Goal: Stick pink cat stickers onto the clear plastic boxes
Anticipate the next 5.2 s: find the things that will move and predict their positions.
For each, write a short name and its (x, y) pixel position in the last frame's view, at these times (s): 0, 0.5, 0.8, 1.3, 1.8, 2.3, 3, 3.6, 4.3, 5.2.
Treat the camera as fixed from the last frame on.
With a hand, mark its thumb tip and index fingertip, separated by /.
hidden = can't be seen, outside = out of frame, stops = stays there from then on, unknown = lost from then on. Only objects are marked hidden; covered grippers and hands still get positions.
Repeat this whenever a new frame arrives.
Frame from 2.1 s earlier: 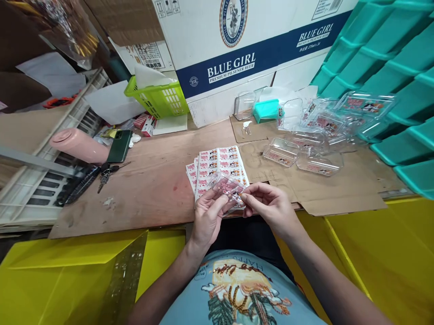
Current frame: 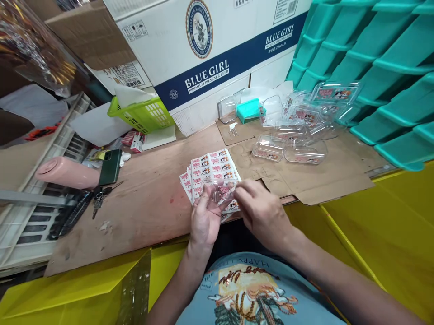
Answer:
clear plastic box: (221, 194) (212, 192) (226, 196) (225, 194) (227, 193) (225, 193) (224, 193) (226, 194) (233, 195) (262, 158)
pink cat sticker: (224, 192) (231, 207) (231, 193) (229, 192) (228, 193) (227, 193) (226, 193) (227, 193) (235, 197) hidden
left hand: (207, 184)/(215, 183) (196, 183)/(207, 182) (211, 186)/(221, 185) (210, 186)/(223, 185) (210, 185)/(222, 184) (207, 185)/(218, 183) (207, 185)/(218, 184) (208, 186)/(220, 184) (219, 192)/(224, 184) (92, 133)/(61, 119)
right hand: (237, 199)/(234, 205) (255, 211)/(248, 212) (243, 192)/(246, 196) (242, 192)/(244, 197) (242, 194)/(242, 197) (240, 191)/(242, 196) (237, 190)/(240, 195) (240, 189)/(244, 182) (238, 205)/(241, 175) unknown

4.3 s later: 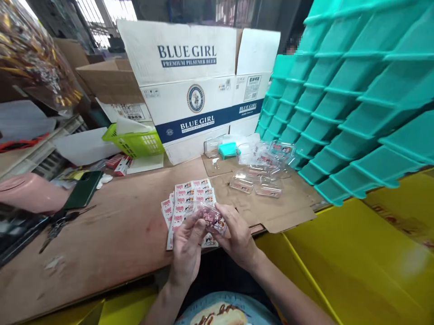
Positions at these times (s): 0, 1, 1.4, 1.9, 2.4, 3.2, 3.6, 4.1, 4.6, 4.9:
clear plastic box: (211, 218) (237, 189) (244, 182) stops
large white backing sheet: (85, 146) (85, 146) (92, 142) (108, 163) (126, 187) (199, 178) (224, 179) (180, 184) (178, 184) (168, 187)
white backing sheet: (145, 164) (145, 164) (145, 164) (145, 164) (150, 162) (204, 180) (226, 182) (180, 189) (178, 191) (169, 193)
clear plastic box: (212, 148) (212, 148) (212, 148) (212, 148) (212, 148) (212, 148) (212, 148) (212, 148) (201, 159) (203, 164)
left hand: (200, 214)/(205, 208) (85, 152)/(59, 137) (86, 139)/(75, 137) (126, 160)/(128, 156) (151, 166)/(150, 167) (197, 183)/(204, 177) (218, 194)/(212, 173) (176, 176)/(168, 168) (174, 178)/(166, 174) (166, 180)/(156, 174)

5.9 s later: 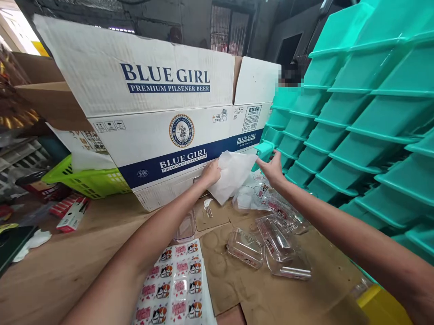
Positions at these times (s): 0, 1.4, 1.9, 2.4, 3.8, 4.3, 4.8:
large white backing sheet: (231, 173) (242, 198) hidden hidden hidden hidden hidden
small teal plastic box: (263, 153) (222, 190) stops
left hand: (220, 170)/(223, 164) (224, 248)/(232, 234) unknown
right hand: (254, 157)/(270, 150) outside/(269, 307) unknown

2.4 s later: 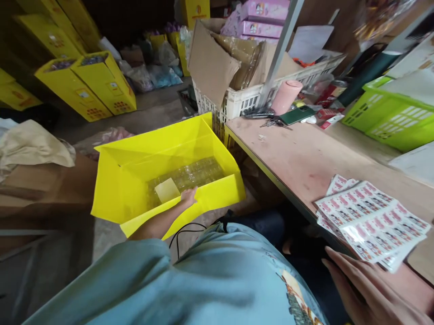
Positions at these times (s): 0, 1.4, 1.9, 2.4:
large yellow corrugated box: (166, 176) (159, 163) (159, 163) hidden
white paper sheet: (167, 190) hidden hidden (352, 139)
right hand: (338, 278)/(328, 252) (251, 199)/(247, 200) (272, 199)/(270, 198) outside

